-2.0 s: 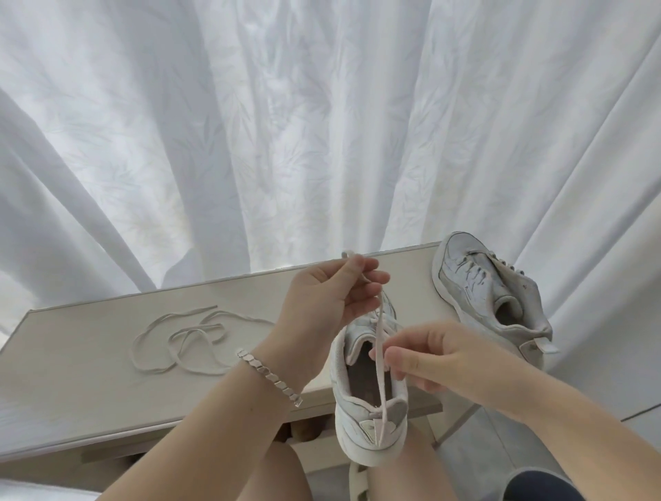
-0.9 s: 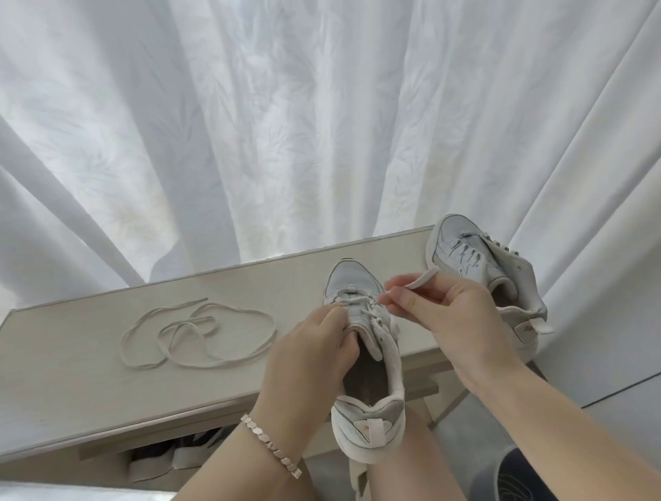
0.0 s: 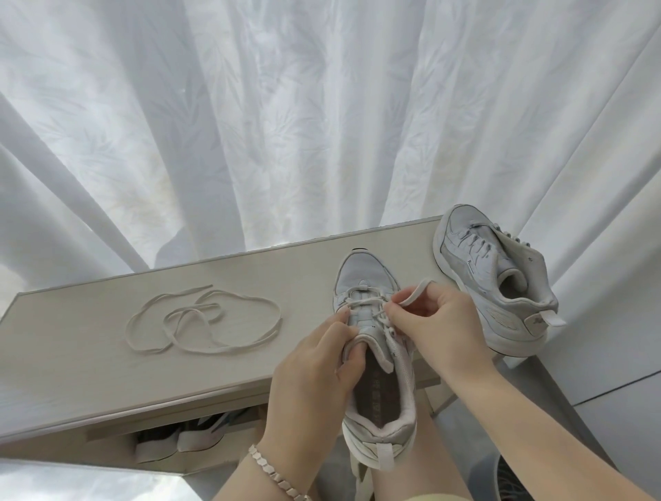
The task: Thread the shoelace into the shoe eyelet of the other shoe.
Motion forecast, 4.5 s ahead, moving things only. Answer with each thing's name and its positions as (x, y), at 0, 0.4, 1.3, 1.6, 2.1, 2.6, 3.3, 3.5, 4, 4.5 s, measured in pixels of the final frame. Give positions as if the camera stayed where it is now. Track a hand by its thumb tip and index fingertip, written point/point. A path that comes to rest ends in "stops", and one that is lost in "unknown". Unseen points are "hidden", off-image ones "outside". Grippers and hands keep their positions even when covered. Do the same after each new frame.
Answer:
white sneaker: (374, 356) (373, 355) (377, 358) (382, 358) (377, 357) (381, 358) (374, 356) (376, 355) (375, 355) (375, 323)
white shoelace: (386, 302) (385, 301) (385, 304) (389, 309) (382, 296) (376, 300) (340, 306) (361, 297) (323, 277) (316, 261)
left hand: (363, 344)/(360, 342) (362, 345)/(359, 340) (370, 348)/(369, 344) (374, 347)/(371, 345) (373, 323)/(371, 319) (373, 301)/(377, 310) (274, 307)/(272, 311) (356, 287)/(349, 290) (271, 228)/(285, 246) (307, 267)/(324, 264)
right hand: (381, 304)/(387, 304) (379, 304)/(386, 303) (382, 307)/(382, 310) (379, 319)/(383, 309) (373, 326)/(383, 317) (378, 328)/(394, 323) (371, 319)/(394, 318) (372, 322)/(395, 318) (377, 322)/(398, 326) (359, 294)/(354, 286)

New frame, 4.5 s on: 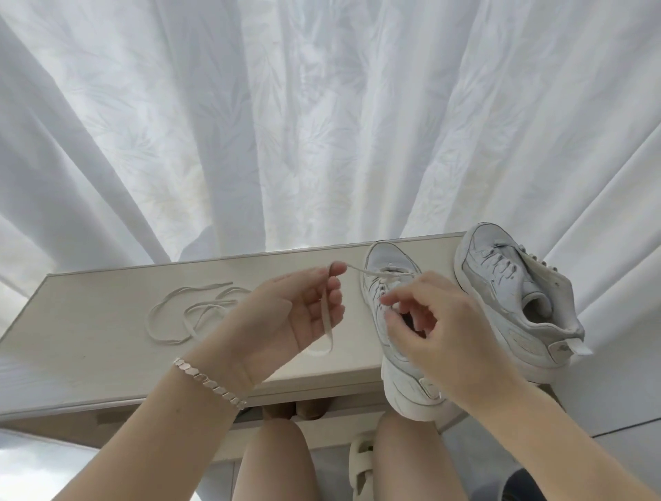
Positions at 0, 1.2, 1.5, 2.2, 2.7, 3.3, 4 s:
white shoelace: (346, 269) (342, 292) (338, 309) (351, 322) (354, 321) (359, 313) (359, 316)
left hand: (336, 274)/(353, 272) (323, 284)/(333, 291) (301, 278)/(301, 279) (368, 329)/(358, 323) (373, 327)/(368, 322) (378, 325)/(380, 328) (378, 327)/(380, 317)
right hand: (384, 304)/(379, 296) (388, 268)/(389, 262) (367, 292)/(387, 258) (398, 358)/(387, 333) (394, 348)/(391, 332) stops

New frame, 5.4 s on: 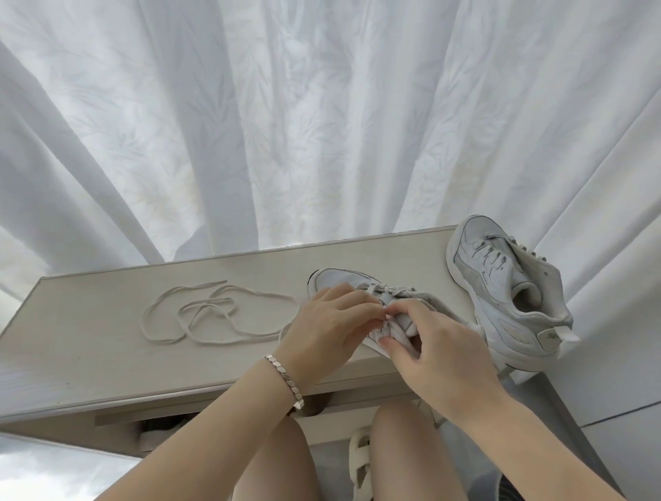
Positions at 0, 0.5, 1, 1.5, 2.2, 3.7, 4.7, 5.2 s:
white sneaker: (401, 326) (400, 324) (389, 319) (397, 318) (378, 330) (344, 330) (342, 316) (342, 316)
white shoelace: (380, 295) (377, 294) (363, 265) (383, 274) (365, 281) (364, 296) (426, 284) (411, 288)
left hand: (384, 314)/(388, 310) (372, 307)/(376, 306) (356, 226)/(369, 231) (412, 326)/(388, 282) (364, 322)/(361, 273) (323, 308)/(334, 289) (439, 304)/(445, 323) (420, 230)/(428, 245)
right hand: (378, 342)/(385, 314) (370, 325)/(378, 291) (352, 284)/(361, 268) (413, 231)/(392, 293) (362, 282)/(365, 287) (392, 313)/(399, 328) (433, 236)/(399, 252) (392, 316)/(377, 334)

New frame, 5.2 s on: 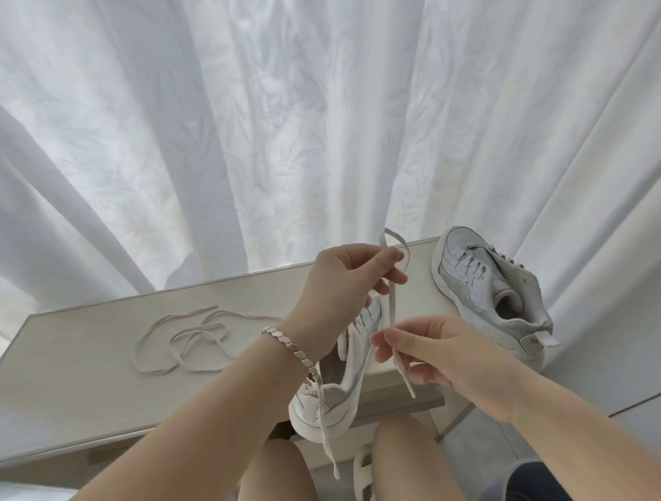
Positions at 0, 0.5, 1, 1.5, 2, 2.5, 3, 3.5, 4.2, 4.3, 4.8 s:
white sneaker: (341, 356) (345, 348) (353, 346) (355, 347) (355, 348) (354, 346) (353, 347) (353, 346) (345, 342) (341, 341) (336, 339)
white shoelace: (393, 305) (385, 325) (376, 327) (377, 322) (376, 327) (381, 323) (379, 325) (379, 324) (365, 312) (357, 310) (358, 301)
left hand: (398, 248)/(406, 262) (369, 341)/(357, 312) (374, 381)/(372, 345) (375, 383)/(374, 347) (375, 385)/(374, 349) (379, 385)/(374, 349) (377, 386)/(374, 349) (378, 383)/(376, 350) (374, 359)/(368, 345) (370, 345)/(362, 334) (360, 314)/(350, 309)
right hand: (375, 333)/(364, 352) (409, 308)/(402, 294) (371, 330)/(370, 331) (375, 320)/(376, 317) (377, 328)/(378, 326) (364, 332)/(373, 331) (368, 336)/(369, 337) (372, 355)/(361, 337) (362, 324)/(363, 326) (366, 316)/(359, 320) (360, 300)/(358, 292)

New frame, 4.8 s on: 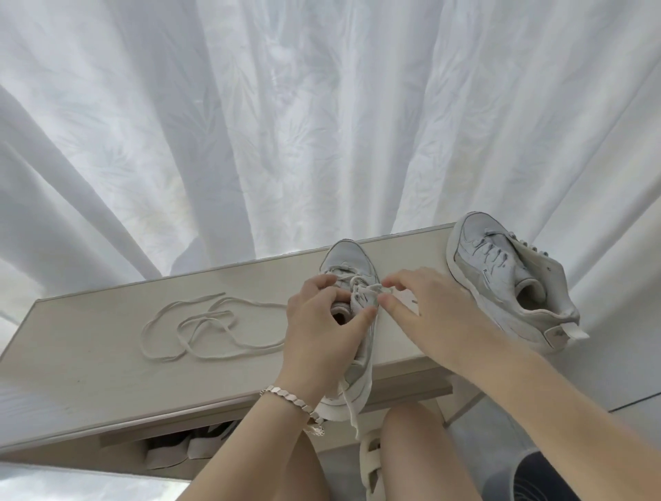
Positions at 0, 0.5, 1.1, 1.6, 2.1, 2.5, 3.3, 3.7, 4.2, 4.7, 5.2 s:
white sneaker: (349, 329) (348, 324) (350, 328) (368, 335) (363, 339) (363, 339) (354, 342) (375, 352) (377, 355) (379, 354) (383, 355)
white shoelace: (372, 289) (378, 284) (369, 302) (396, 297) (408, 296) (374, 286) (340, 297) (346, 316) (350, 315) (354, 315) (357, 313)
left hand: (374, 303)/(363, 298) (364, 305)/(363, 296) (367, 306)/(365, 297) (399, 310)/(384, 289) (406, 302)/(434, 322) (313, 333)/(325, 353) (315, 294)/(316, 292) (352, 324)/(352, 323) (357, 320)/(356, 322) (352, 323)/(356, 325) (365, 318)/(360, 316)
right hand: (375, 289)/(372, 280) (406, 272)/(406, 312) (366, 312)/(368, 321) (403, 284)/(396, 320) (412, 260)/(391, 264) (435, 223)/(430, 227) (351, 328)/(332, 284) (382, 351)/(355, 325) (380, 353)/(355, 331) (361, 343)/(351, 326) (368, 337)/(360, 317)

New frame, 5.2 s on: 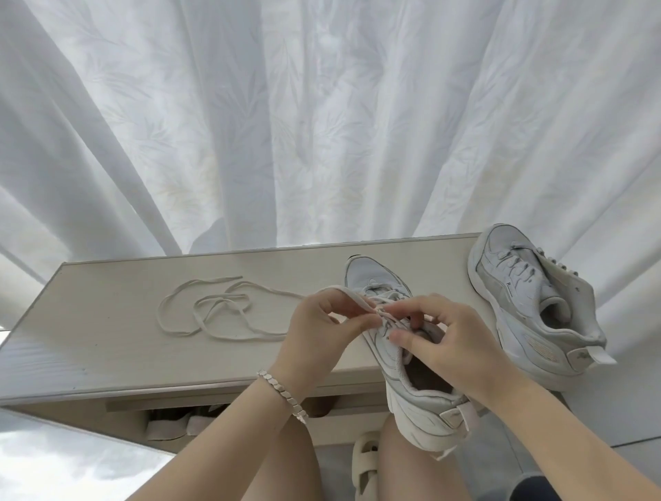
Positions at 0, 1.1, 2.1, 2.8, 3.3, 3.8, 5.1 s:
white sneaker: (403, 353) (405, 345) (406, 337) (411, 338) (421, 332) (421, 332) (406, 341)
white shoelace: (376, 310) (401, 303) (400, 305) (414, 308) (403, 293) (467, 297) (439, 324)
left hand: (384, 316)/(379, 313) (400, 310)/(400, 288) (391, 314)/(392, 287) (392, 330)/(411, 311) (333, 314)/(311, 359) (482, 344)/(492, 342) (407, 361)/(412, 336)
right hand: (384, 335)/(380, 314) (423, 268)/(410, 278) (387, 317)/(412, 350) (418, 299)/(435, 326) (485, 255)/(476, 285) (465, 244)/(438, 244) (476, 297)/(450, 299)

